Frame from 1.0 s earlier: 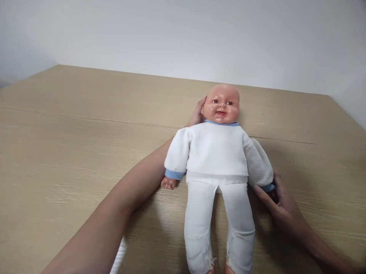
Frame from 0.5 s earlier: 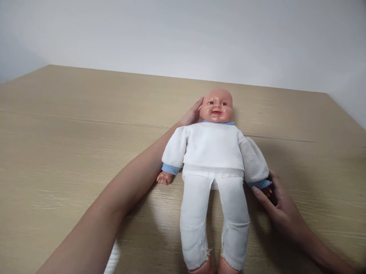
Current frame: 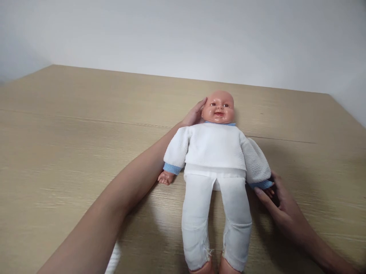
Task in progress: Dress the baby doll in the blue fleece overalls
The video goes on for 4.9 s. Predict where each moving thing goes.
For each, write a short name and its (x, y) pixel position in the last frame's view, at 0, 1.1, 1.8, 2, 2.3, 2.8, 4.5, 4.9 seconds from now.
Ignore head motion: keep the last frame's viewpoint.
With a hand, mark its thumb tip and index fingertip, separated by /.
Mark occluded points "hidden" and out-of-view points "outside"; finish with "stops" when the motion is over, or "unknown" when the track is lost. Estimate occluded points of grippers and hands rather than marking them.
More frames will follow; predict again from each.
baby doll in white outfit: (215, 167) (216, 168) (216, 168) (216, 168) (216, 168) (215, 166) (215, 152) (215, 152)
left hand: (208, 94)/(225, 102) (208, 93)/(223, 101) (211, 96)/(223, 104) (212, 98)/(222, 105) (212, 99)/(221, 107) (203, 96)/(214, 100) outside/(239, 262) outside

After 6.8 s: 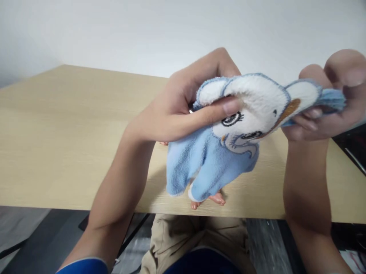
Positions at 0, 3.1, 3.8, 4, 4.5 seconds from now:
blue fleece overalls: (229, 137) (234, 125) (223, 179) (219, 183) (213, 171)
left hand: (237, 111)/(235, 101) (225, 134)/(207, 122) (222, 195)/(215, 183) (215, 192)/(211, 177) (203, 174)/(204, 168)
right hand: (302, 110)/(244, 98) (262, 135)/(253, 134) (219, 184)/(213, 165) (214, 184)/(209, 174) (212, 170)/(213, 169)

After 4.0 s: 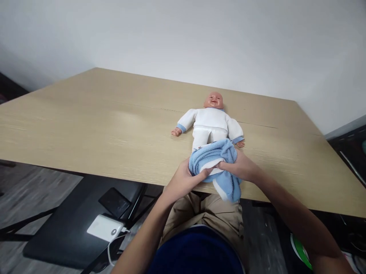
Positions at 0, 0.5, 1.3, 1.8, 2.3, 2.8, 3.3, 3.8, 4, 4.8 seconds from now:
blue fleece overalls: (217, 164) (213, 158) (206, 161) (204, 163) (204, 154) (209, 146) (213, 147) (219, 149) stops
left hand: (213, 167)/(211, 159) (205, 158)/(206, 155) (196, 164)/(194, 163) (197, 168)/(194, 169) (192, 160)/(190, 155) (195, 147)/(195, 145) (199, 147)/(196, 136) (220, 148)/(216, 139) (221, 148)/(220, 139) (218, 148)/(221, 145)
right hand: (213, 164)/(210, 158) (212, 157)/(214, 157) (203, 161)/(203, 159) (202, 164)/(204, 157) (207, 159)/(204, 149) (209, 153)/(207, 146) (219, 149)/(218, 141) (230, 144)/(225, 139) (231, 144)/(224, 137) (231, 159)/(229, 158)

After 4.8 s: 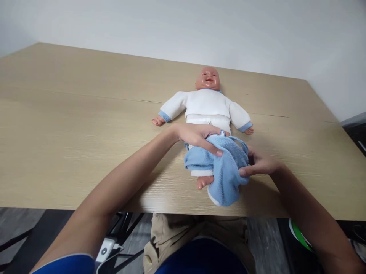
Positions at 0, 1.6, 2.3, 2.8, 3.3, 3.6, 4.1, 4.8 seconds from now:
blue fleece overalls: (220, 161) (226, 153) (227, 154) (224, 148) (227, 160) (227, 173) (222, 174) (223, 159)
left hand: (221, 162)/(224, 153) (229, 160)/(240, 144) (223, 173)/(234, 155) (224, 163)/(236, 148) (227, 166)/(232, 155) (225, 174)/(228, 160) (221, 176)/(226, 157) (221, 169)/(228, 146)
right hand: (240, 175)/(234, 168) (247, 159)/(238, 153) unknown

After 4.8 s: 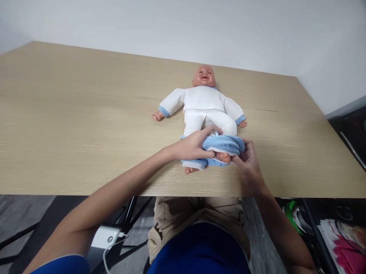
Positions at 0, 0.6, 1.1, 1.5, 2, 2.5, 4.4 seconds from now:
baby doll in white outfit: (205, 113) (203, 112) (203, 112) (202, 119) (202, 120) stops
blue fleece overalls: (217, 148) (212, 146) (207, 140) (206, 147) (204, 140) stops
left hand: (216, 156)/(222, 136) (206, 153)/(201, 143) (192, 139)/(190, 133) (186, 141)/(189, 138) (186, 122)/(182, 122) (188, 111)/(186, 110) (184, 119)/(184, 118)
right hand: (228, 155)/(234, 144) (229, 156)/(230, 146) (223, 120)/(222, 125) (218, 132)/(218, 137) (223, 123)/(229, 127) (217, 115)/(216, 117) (223, 122)/(226, 128)

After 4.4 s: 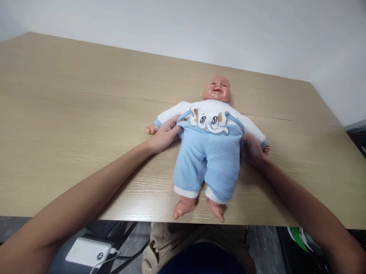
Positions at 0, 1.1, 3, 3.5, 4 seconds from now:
blue fleece overalls: (209, 151) (205, 152) (212, 144) (211, 146) (210, 149)
left hand: (190, 128)/(189, 126) (186, 138)/(185, 131) (191, 123)/(187, 126) (185, 118)/(189, 119) (187, 116)/(183, 124)
right hand: (234, 133)/(236, 139) (229, 147)/(232, 140) (234, 128)/(234, 135) (239, 128)/(234, 132) unknown

